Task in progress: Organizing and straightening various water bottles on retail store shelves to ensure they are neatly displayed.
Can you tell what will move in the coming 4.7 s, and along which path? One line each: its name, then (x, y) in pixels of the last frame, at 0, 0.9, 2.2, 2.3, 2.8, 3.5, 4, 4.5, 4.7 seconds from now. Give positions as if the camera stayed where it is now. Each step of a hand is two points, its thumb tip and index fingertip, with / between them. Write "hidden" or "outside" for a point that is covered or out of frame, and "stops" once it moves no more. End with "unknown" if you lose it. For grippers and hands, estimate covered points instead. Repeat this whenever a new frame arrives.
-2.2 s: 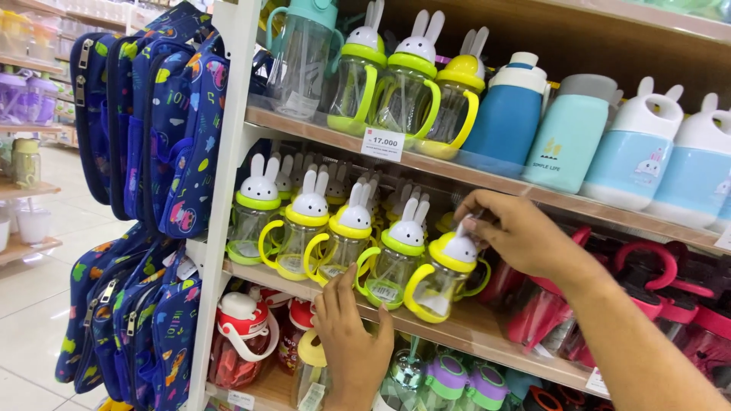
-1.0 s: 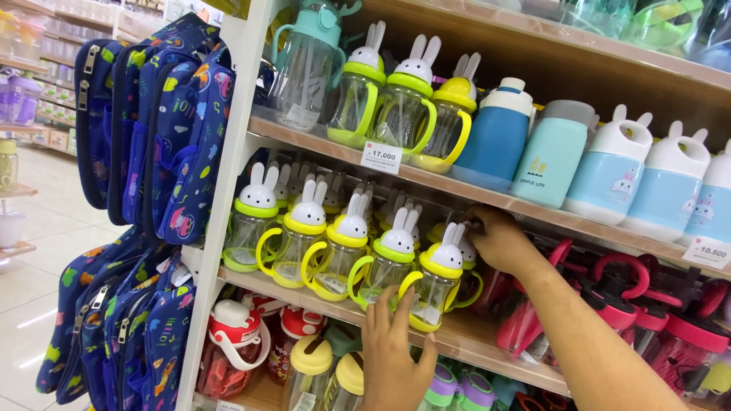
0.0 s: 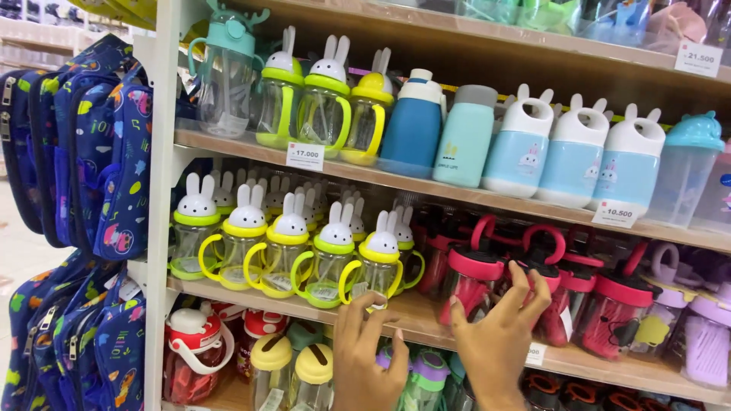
red-lidded bottle with pink insert: (468, 288) (445, 273) (431, 274) (430, 276) (439, 271) (431, 268) (411, 278) stops
red-lidded bottle with black flower: (532, 285) (532, 285) (532, 285) (532, 285) (532, 285) (506, 286) (505, 276) (497, 282) (474, 288)
left hand: (396, 331)/(397, 320) (466, 271)/(436, 217) (443, 275)/(433, 210) (442, 277)/(432, 212) (470, 284)/(431, 235) (453, 283)/(440, 230) (520, 284)/(510, 226) (509, 306)/(501, 252) (471, 289)/(478, 245)
right hand: (454, 301)/(511, 265) (434, 306)/(456, 286) (460, 238)/(447, 212) (465, 241)/(451, 235) (522, 295)/(575, 294) (482, 314)/(536, 263) (489, 310)/(492, 297) (480, 312)/(489, 281) (462, 314)/(476, 282)

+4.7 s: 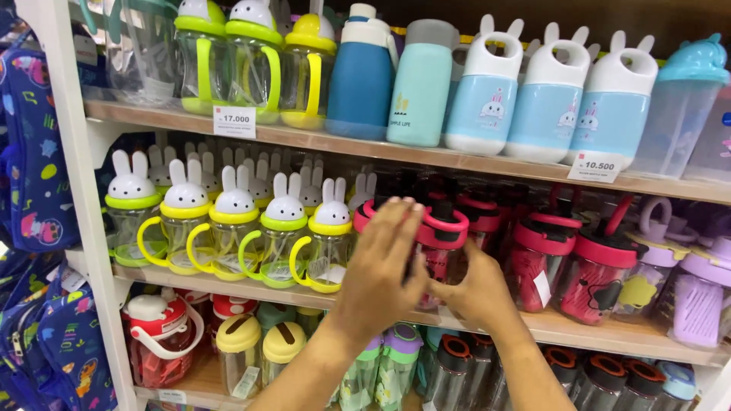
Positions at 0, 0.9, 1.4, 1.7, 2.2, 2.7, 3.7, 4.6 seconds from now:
red-lidded bottle with black flower: (437, 253) (459, 245) (433, 224) (432, 225) (424, 228) (428, 225) (435, 254) (435, 254)
red-lidded bottle with white tag: (537, 260) (537, 252) (510, 257) (506, 260) (504, 260) (510, 257) (487, 234) (482, 238)
red-lidded bottle with black flower: (593, 277) (593, 277) (593, 277) (595, 275) (599, 275) (581, 272) (555, 271) (556, 272)
left hand: (421, 257)/(424, 208) (469, 243)/(472, 213) (491, 252)/(511, 209) (498, 256)/(505, 227) (494, 258)/(503, 228) (506, 251)/(506, 227) (559, 263)/(570, 234) (560, 270)/(568, 236)
right hand: (423, 282)/(440, 248) (506, 262)/(548, 226) (489, 270)/(531, 210) (600, 255)/(659, 209) (583, 253)/(652, 224) (568, 263)/(630, 238) (626, 268)/(679, 244) (607, 270)/(688, 221)

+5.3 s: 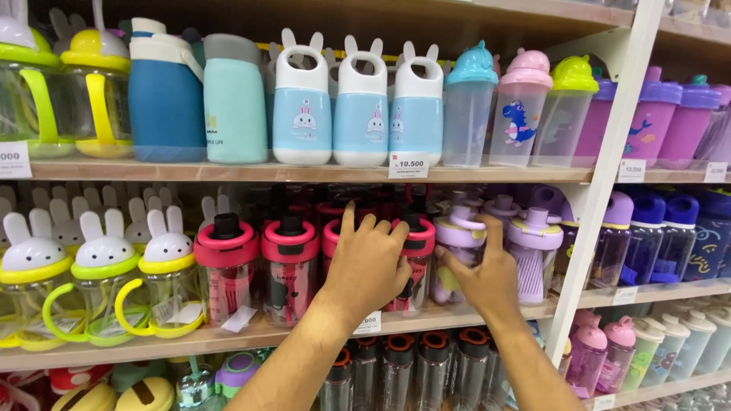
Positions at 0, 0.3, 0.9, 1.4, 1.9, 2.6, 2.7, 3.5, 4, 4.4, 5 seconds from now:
red-lidded bottle with white tag: (336, 245) (336, 245) (334, 249) (333, 249) (347, 266) stops
lilac bottle with yellow flower: (532, 257) (532, 257) (524, 252) (519, 256) (512, 255) (508, 261) stops
left hand: (399, 262)/(404, 232) (403, 260)/(403, 228) (399, 263)/(402, 226) (400, 265)/(403, 225) (329, 302)/(336, 281) (309, 407)/(314, 395) outside/(325, 400) (397, 392)/(396, 346) (411, 365)/(414, 338) (421, 367)/(416, 343) (377, 374)/(372, 331)
right hand: (434, 253)/(472, 221) (507, 248)/(538, 218) (498, 267)/(564, 234) (495, 268)/(565, 241) (490, 284)/(522, 259) (519, 359)/(520, 368) (514, 354)/(510, 352) (430, 359)/(432, 338) (438, 365)/(442, 350) (436, 360)/(442, 349) (428, 349)/(430, 345)

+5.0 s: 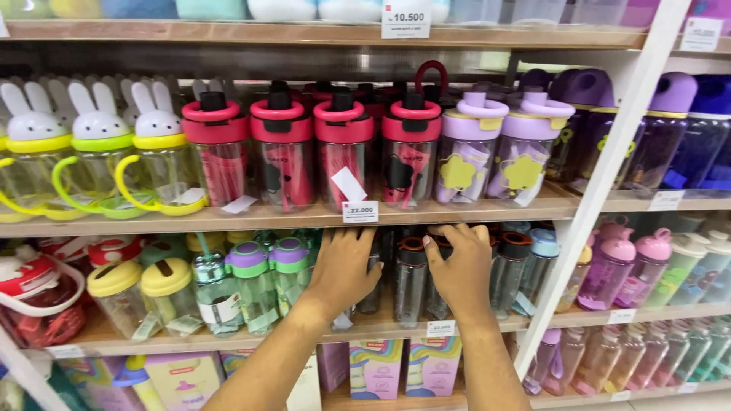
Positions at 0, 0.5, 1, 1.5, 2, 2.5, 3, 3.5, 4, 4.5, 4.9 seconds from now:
clear bottle with pale yellow lid: (122, 298) (122, 298) (122, 298) (122, 298) (122, 298) (122, 298) (122, 298) (122, 298) (122, 298) (105, 290) (121, 294)
clear bottle with pale yellow lid: (172, 296) (172, 296) (172, 296) (172, 296) (172, 296) (172, 296) (172, 296) (161, 294) (148, 291) (97, 288) (37, 307)
left hand: (377, 266)/(373, 226) (380, 259)/(377, 232) (378, 263)/(374, 233) (250, 274)/(259, 249) (231, 284)/(235, 252) (256, 275)/(244, 249) (264, 274)/(256, 251) (172, 284)/(175, 273) (155, 299)/(146, 265) (138, 297)/(129, 262) (86, 305)/(79, 259)
right hand: (427, 240)/(430, 236) (404, 260)/(406, 246) (404, 257)/(407, 243) (357, 256)/(368, 235) (258, 278)/(265, 250) (271, 280)/(278, 247) (271, 281)/(278, 247) (260, 279)/(260, 243) (177, 282)/(199, 260) (167, 271)/(202, 251) (98, 300)/(124, 262)

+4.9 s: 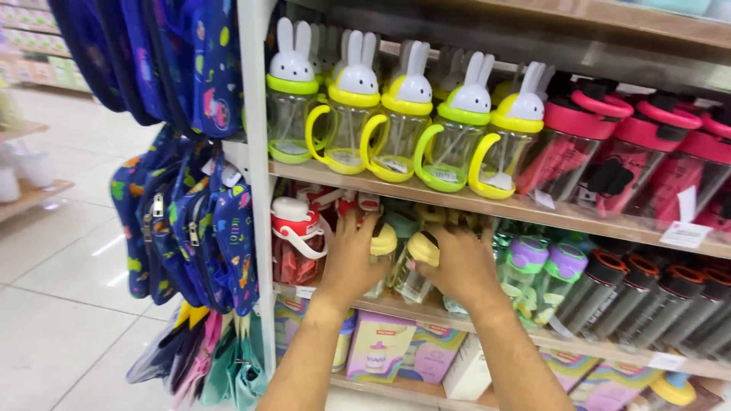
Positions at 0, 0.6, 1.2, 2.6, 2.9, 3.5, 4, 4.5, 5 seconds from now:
clear bottle with pale yellow lid: (380, 253) (380, 255) (361, 252) (403, 227) (393, 222) (399, 218) stops
clear bottle with pale yellow lid: (418, 265) (448, 269) (442, 274) (442, 274) (442, 274) (442, 274) (436, 256) (427, 258) (431, 262)
clear bottle with mint green lid: (399, 228) (399, 228) (392, 239) (454, 246) (419, 255) (389, 248) (388, 255) (380, 253) (393, 254)
left hand: (384, 262)/(380, 218) (392, 272)/(386, 222) (367, 276)/(364, 218) (391, 250)/(404, 215) (370, 244)/(394, 224) (394, 272)/(392, 219) (401, 273)/(388, 226) (393, 271)/(380, 224) (413, 262)/(395, 220)
right hand: (416, 263)/(430, 231) (423, 268)/(439, 235) (392, 246)/(398, 220) (454, 272)/(468, 204) (428, 281)/(421, 213) (450, 249)/(437, 223) (428, 253)/(432, 229) (418, 259)/(420, 228) (424, 258)/(426, 232)

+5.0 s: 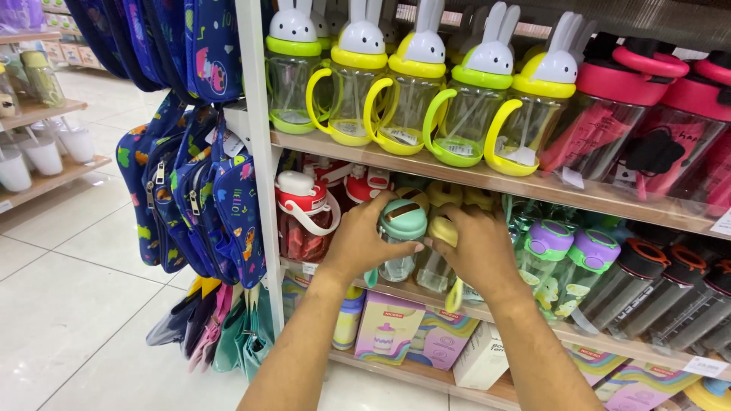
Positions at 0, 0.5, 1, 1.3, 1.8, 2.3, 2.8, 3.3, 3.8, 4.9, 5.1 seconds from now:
clear bottle with mint green lid: (401, 236) (409, 230) (407, 240) (409, 242) (401, 238) (400, 239) (398, 235) (397, 233) (398, 251) stops
red cartoon bottle with white strap: (368, 191) (368, 191) (368, 191) (368, 191) (368, 191) (368, 191) (368, 191) (368, 191) (362, 198) (359, 215) (355, 217)
left hand: (420, 245)/(403, 200) (431, 240)/(399, 196) (431, 251)/(398, 202) (422, 256)/(406, 201) (415, 259)/(398, 206) (409, 256)/(394, 203) (407, 253)/(392, 202) (410, 264)/(393, 218) (363, 244)/(356, 208) (295, 217)/(270, 184) (296, 216)/(271, 185)
right hand: (435, 242)/(440, 214) (445, 249)/(451, 216) (447, 255)/(452, 215) (444, 249)/(455, 216) (437, 207)/(437, 201) (424, 190)/(434, 187) (423, 193)/(441, 190) (407, 204)/(407, 188) (357, 193)/(372, 175) (371, 226)/(364, 178) (353, 212)/(351, 188)

